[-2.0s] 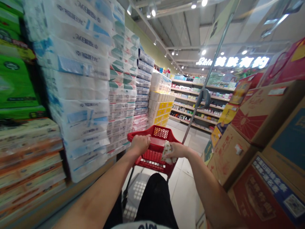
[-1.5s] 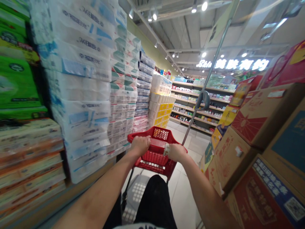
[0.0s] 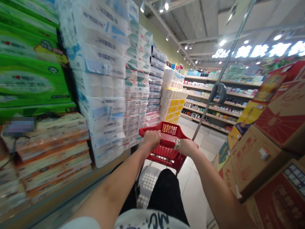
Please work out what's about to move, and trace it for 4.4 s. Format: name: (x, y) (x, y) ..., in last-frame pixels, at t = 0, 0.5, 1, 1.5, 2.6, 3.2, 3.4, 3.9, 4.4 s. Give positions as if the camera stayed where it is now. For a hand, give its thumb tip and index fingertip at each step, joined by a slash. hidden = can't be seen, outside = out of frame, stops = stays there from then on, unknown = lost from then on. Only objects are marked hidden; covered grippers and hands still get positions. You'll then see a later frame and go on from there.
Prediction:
patterned cleaning cloth: (177, 144) (177, 145) (177, 144) (179, 142) (178, 142) (176, 142) (175, 140) (175, 143) (171, 140)
left hand: (160, 133)/(160, 130) (174, 138)/(173, 136) (173, 139)/(172, 136) (172, 138)/(171, 136) (169, 137)/(170, 134) (167, 137)/(168, 134) (166, 137)/(167, 134) (166, 136)/(167, 134) (161, 134)/(164, 133)
right hand: (181, 148)/(180, 147) (181, 148)/(179, 141) (180, 146)/(179, 143) (178, 143)/(179, 144) (177, 141)/(179, 142) (175, 142)/(178, 144) (173, 143)/(176, 143) (175, 142)/(177, 143) (170, 143)/(172, 143)

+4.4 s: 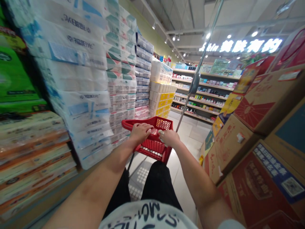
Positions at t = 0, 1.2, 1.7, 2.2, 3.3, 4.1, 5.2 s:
red shopping cart: (153, 137) (155, 135) (158, 133) (162, 130) (162, 135) (162, 133) (161, 135)
patterned cleaning cloth: (161, 134) (164, 139) (157, 136) (152, 131) (139, 135) (153, 138) (142, 135)
left hand: (151, 129)/(154, 128) (160, 134)/(161, 136) (154, 129)/(154, 131) unknown
right hand: (160, 137)/(162, 137) (164, 141)/(164, 136) (157, 139)/(156, 132) (152, 135)/(151, 126) (137, 140)/(140, 132) (158, 135)/(154, 137) (146, 139)/(145, 132)

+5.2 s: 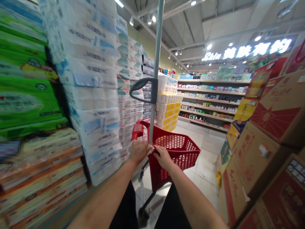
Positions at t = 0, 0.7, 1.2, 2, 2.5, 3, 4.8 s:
red shopping cart: (170, 149) (174, 154) (176, 155) (174, 154) stops
patterned cleaning cloth: (150, 149) (149, 150) (151, 141) (151, 144) (154, 127) hidden (158, 135)
left hand: (152, 146)/(147, 146) (151, 148)/(147, 144) (153, 140)/(148, 132) (153, 144)/(149, 135) (155, 133)/(149, 120) unknown
right hand: (155, 153)/(153, 145) (152, 157)/(152, 149) (153, 158)/(153, 149) (152, 159)/(153, 149) (152, 159)/(154, 149) (155, 158)/(157, 148) (156, 160)/(159, 151)

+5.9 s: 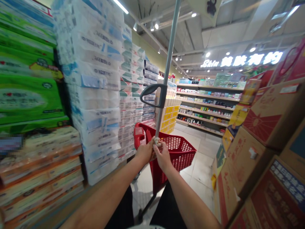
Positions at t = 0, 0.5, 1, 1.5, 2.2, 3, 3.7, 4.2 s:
red shopping cart: (169, 149) (169, 147) (169, 148) (168, 149) (168, 149) (167, 149) (168, 151) (171, 155)
patterned cleaning cloth: (157, 142) (168, 132) (158, 129) (160, 123) (156, 135) (155, 150) (150, 153) (152, 157)
left hand: (155, 151)/(155, 138) (155, 144)/(155, 146) (154, 148)/(152, 152) (153, 148)/(152, 152) (153, 150)/(151, 152) (146, 144)/(145, 148) (143, 145)/(141, 150) (141, 144)/(140, 150)
right hand: (156, 146)/(158, 143) (170, 126)/(174, 122) (158, 131)/(160, 123) (158, 126)/(160, 118) (155, 136)/(155, 129) (155, 153)/(153, 146) (152, 157)/(151, 147) (156, 160)/(151, 149)

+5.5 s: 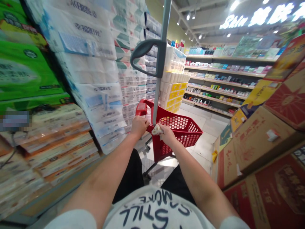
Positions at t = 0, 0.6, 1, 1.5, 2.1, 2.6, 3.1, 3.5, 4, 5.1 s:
red shopping cart: (172, 128) (172, 130) (171, 131) (167, 132) stops
patterned cleaning cloth: (157, 130) (154, 131) (152, 132) (144, 142) (147, 152) (146, 155) (144, 153) (145, 149) (146, 141) (146, 142)
left hand: (149, 120)/(147, 125) (147, 120)/(145, 125) (145, 119)/(143, 125) (141, 120)/(139, 125) (141, 121)/(141, 125) (141, 122)/(141, 125) stops
right hand: (161, 133)/(157, 124) (160, 136)/(155, 125) (157, 136)/(154, 125) (149, 142)/(144, 139) (149, 148)/(145, 147) (148, 151)/(145, 151) (148, 149)/(144, 147) (149, 145)/(144, 143) (150, 141)/(145, 138) (148, 142)/(144, 139)

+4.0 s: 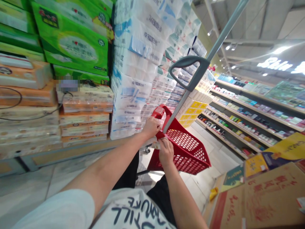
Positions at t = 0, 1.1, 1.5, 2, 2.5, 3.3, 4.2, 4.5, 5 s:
patterned cleaning cloth: (158, 144) (157, 145) (156, 146) (154, 151) (153, 152) (154, 143) (155, 144) (153, 153) (153, 152)
right hand: (161, 145)/(158, 140) (159, 145)/(156, 141) (157, 147)/(155, 145) (157, 150)/(154, 147) (156, 152)/(154, 149) (154, 149)/(151, 145) (156, 149)/(152, 142) (155, 155)/(151, 150) (154, 155)/(152, 151)

